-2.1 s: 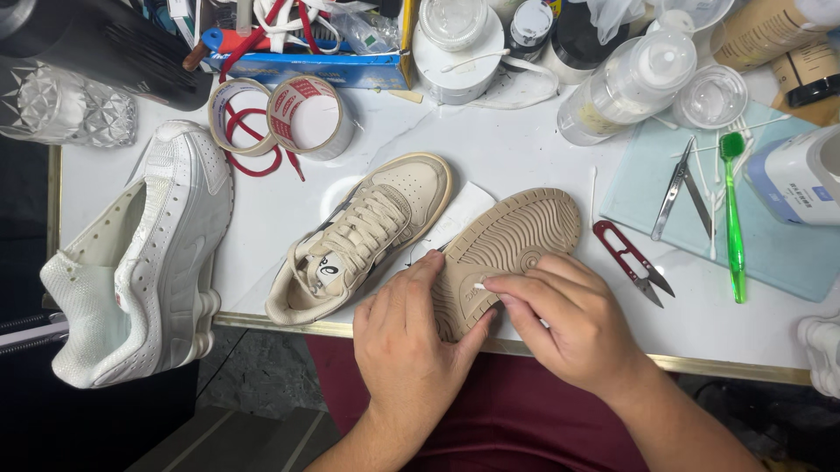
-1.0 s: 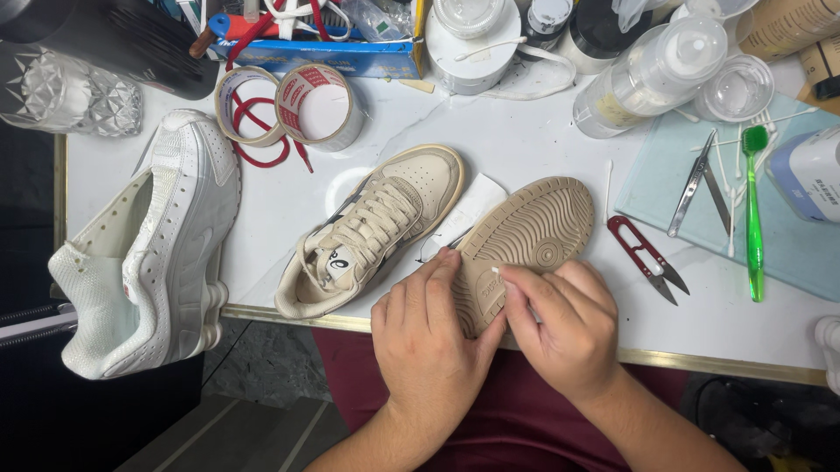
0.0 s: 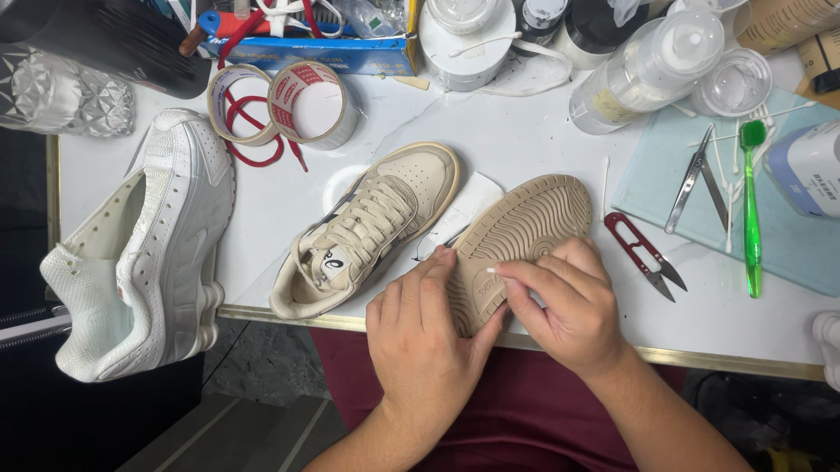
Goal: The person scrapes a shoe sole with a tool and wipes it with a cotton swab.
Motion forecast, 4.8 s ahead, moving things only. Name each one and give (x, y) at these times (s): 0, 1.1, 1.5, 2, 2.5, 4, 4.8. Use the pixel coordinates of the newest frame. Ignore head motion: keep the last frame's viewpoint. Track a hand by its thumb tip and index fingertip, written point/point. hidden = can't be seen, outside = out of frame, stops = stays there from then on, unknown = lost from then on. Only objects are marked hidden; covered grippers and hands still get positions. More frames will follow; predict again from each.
beige sneaker with tan sole: (509, 246) (513, 247) (512, 249) (511, 248) (513, 250) (494, 275) (528, 286)
white cotton swab: (496, 271) (503, 269) (498, 273) (484, 286) (500, 305) (532, 274) (524, 397)
left hand: (502, 312)/(447, 254) (503, 316)/(449, 256) (501, 316)/(450, 257) (502, 318)/(450, 255) (503, 316)/(453, 258) (476, 355)/(419, 276) (525, 369)/(466, 301)
right hand: (506, 276)/(501, 266) (514, 276)/(507, 262) (507, 279)/(498, 267) (502, 300)/(490, 282) (516, 308)/(507, 297) (542, 275)/(536, 267) (517, 398)/(520, 381)

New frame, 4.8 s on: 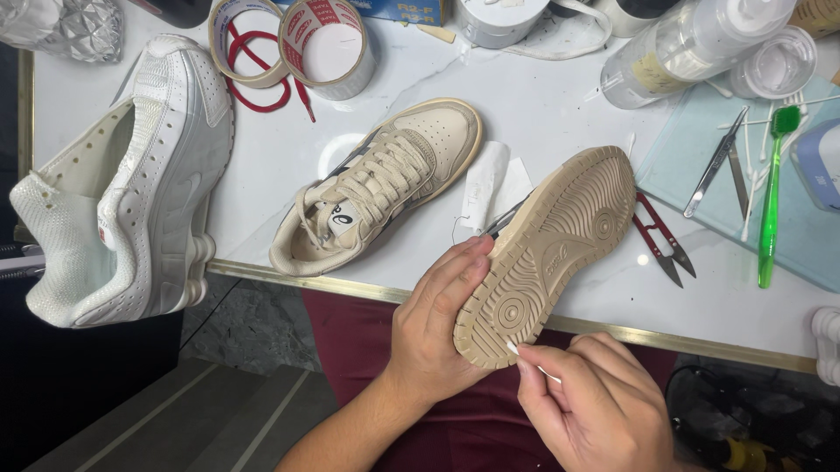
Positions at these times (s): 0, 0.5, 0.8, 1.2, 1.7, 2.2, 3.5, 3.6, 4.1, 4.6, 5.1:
beige sneaker with tan sole: (547, 249) (545, 249) (545, 247) (546, 247) (547, 246) (558, 256) (522, 228) (524, 232) (546, 224) (536, 233) (542, 232)
white cotton swab: (533, 363) (526, 360) (525, 350) (535, 356) (528, 336) (596, 335) outside outside (653, 162) (657, 162) (658, 155)
left hand: (534, 336)/(483, 259) (534, 336)/(481, 257) (530, 333)/(478, 255) (529, 332)/(481, 253) (531, 333)/(481, 254) (525, 331)/(512, 270) (490, 305)/(443, 210) (493, 307)/(441, 210) (552, 270)/(546, 193) (808, 7)/outside (778, 2)/outside
right hand: (524, 364)/(531, 346) (518, 358)/(523, 337) (515, 347)/(516, 328) (515, 356)/(520, 336) (518, 339)/(517, 316) (579, 326)/(584, 317) outside outside (656, 159)/(659, 163) (655, 160)/(649, 164) (654, 155)/(652, 165)

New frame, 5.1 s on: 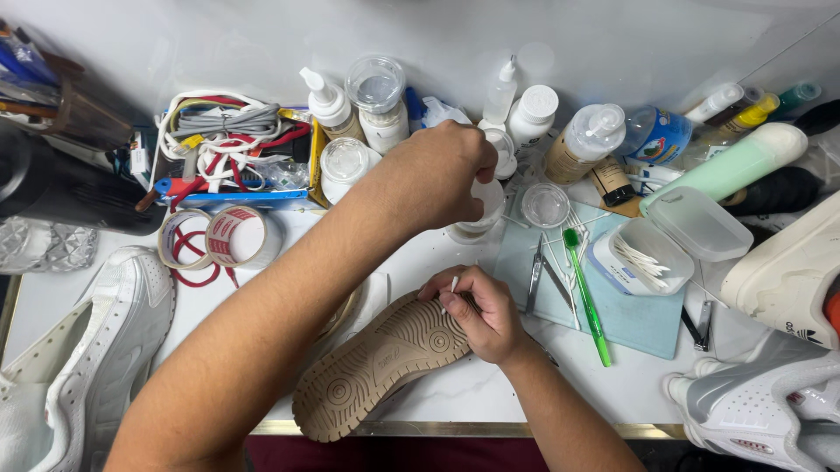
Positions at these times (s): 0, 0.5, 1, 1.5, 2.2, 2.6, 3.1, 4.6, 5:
left hand: (468, 207)/(477, 180) (463, 205)/(476, 184) (462, 199)/(479, 182) (465, 198)/(476, 175) (462, 189)/(475, 168) (470, 176)/(483, 160) (467, 188)/(482, 164) (351, 316)/(350, 314) (379, 433)/(316, 361)
right hand: (446, 295)/(450, 300) (446, 295)/(450, 302) (433, 301)/(439, 302) (429, 305)/(439, 305) (429, 299)/(441, 303) stops

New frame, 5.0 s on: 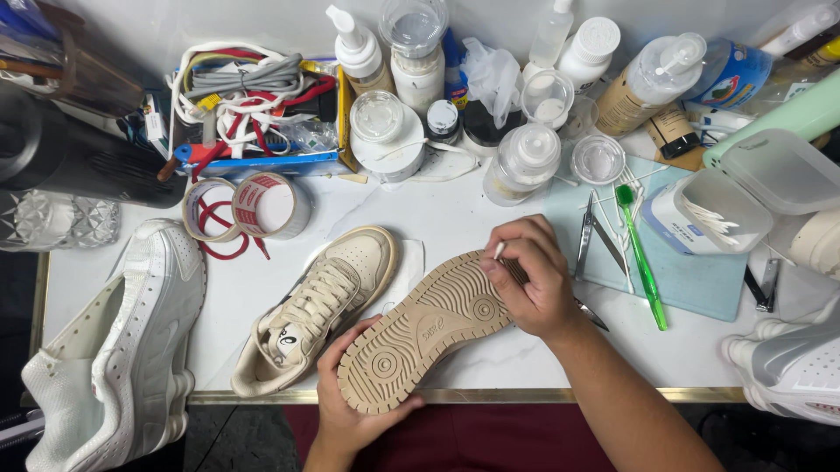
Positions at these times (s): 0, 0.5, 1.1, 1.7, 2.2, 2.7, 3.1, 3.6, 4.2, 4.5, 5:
beige sneaker with tan sole: (430, 326) (436, 329) (436, 325) (437, 327) (439, 326) (448, 343) stops
white cotton swab: (497, 253) (599, 153) (592, 156) (590, 172) (616, 189) (425, 380) (412, 395) (396, 402) (392, 415) (393, 409) (421, 413)
left hand: (424, 400)/(355, 327) (422, 391)/(364, 324) (425, 388)/(364, 320) (426, 392)/(365, 320) (423, 397)/(372, 316) (426, 408)/(388, 342) (422, 404)/(393, 343) (420, 404)/(396, 345) (421, 406)/(394, 346) (423, 402)/(396, 346) (421, 397)/(393, 335)
right hand: (486, 260)/(497, 261) (591, 151)/(612, 150) (578, 155)/(605, 156) (578, 166)/(608, 173) (602, 181)/(635, 183) (420, 389)/(429, 372) (402, 394)/(413, 380) (386, 393)/(387, 385) (379, 394)/(394, 406) (381, 390)/(396, 406) (401, 396)/(424, 406)

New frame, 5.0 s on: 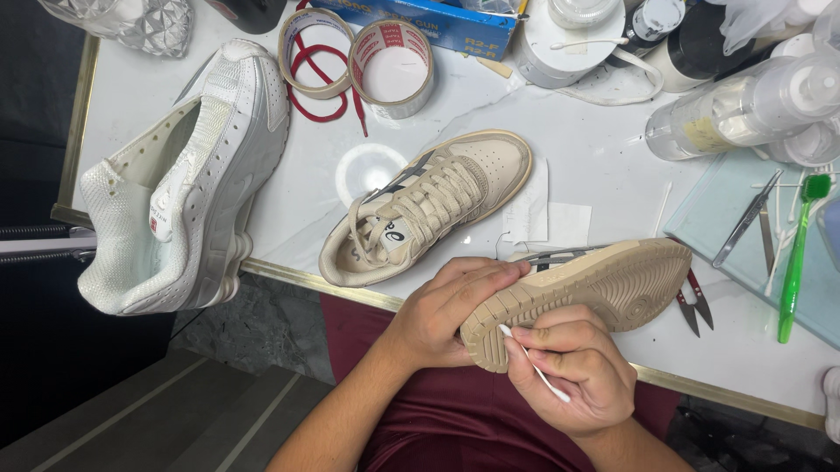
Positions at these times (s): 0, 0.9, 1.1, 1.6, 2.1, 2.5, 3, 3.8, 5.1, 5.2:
white cotton swab: (534, 363) (539, 352) (532, 356) (532, 362) (503, 364) (501, 354) (508, 344) (497, 331) (733, 331) (715, 328)
right hand: (506, 337)/(543, 358) (512, 321)/(548, 350) (509, 323)/(541, 353) (502, 330)/(539, 352) (485, 331)/(511, 355) (480, 329)/(511, 352) (483, 322)/(514, 340) (474, 311)/(506, 332) (720, 307)/(743, 326) (703, 300)/(726, 317)

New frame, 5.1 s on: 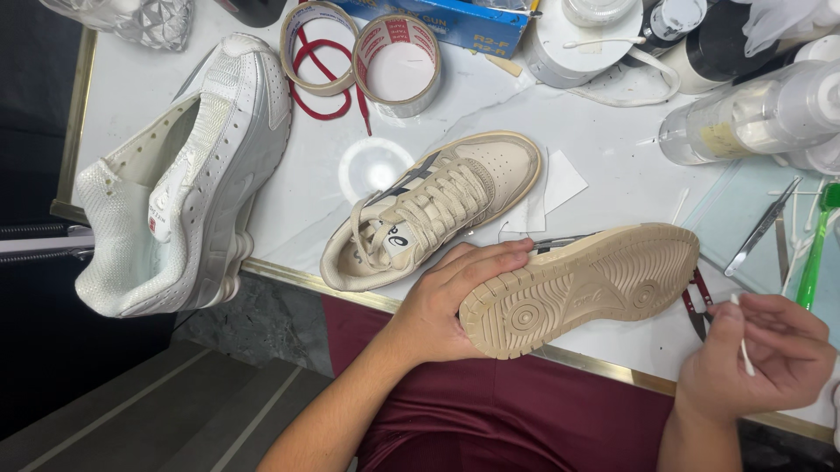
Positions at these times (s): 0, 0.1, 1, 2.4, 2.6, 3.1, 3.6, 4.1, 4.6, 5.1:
beige sneaker with tan sole: (580, 288) (579, 290) (620, 279) (629, 270) (628, 272) (626, 273) (635, 274) (629, 272) (635, 268) (636, 265)
white cotton swab: (743, 337) (723, 334) (746, 304) (604, 279) (604, 274) (594, 289) (613, 281) (616, 286) (640, 296) (639, 292)
left hand: (522, 352)/(523, 256) (527, 353)/(523, 255) (570, 346)/(561, 274) (581, 328)/(597, 227) (582, 329)/(597, 228) (585, 333)/(593, 231) (589, 338)/(594, 238) (584, 332)/(583, 235) (593, 331)/(593, 228) (594, 329)/(589, 228)
right hand: (729, 312)/(753, 332) (712, 305)/(735, 322) (733, 298)/(748, 303) (629, 292)/(625, 271) (625, 287)/(624, 267) (613, 299)/(611, 279) (613, 291)/(623, 282) (612, 291)/(627, 283) (626, 290)/(642, 277) (616, 294)/(630, 287)

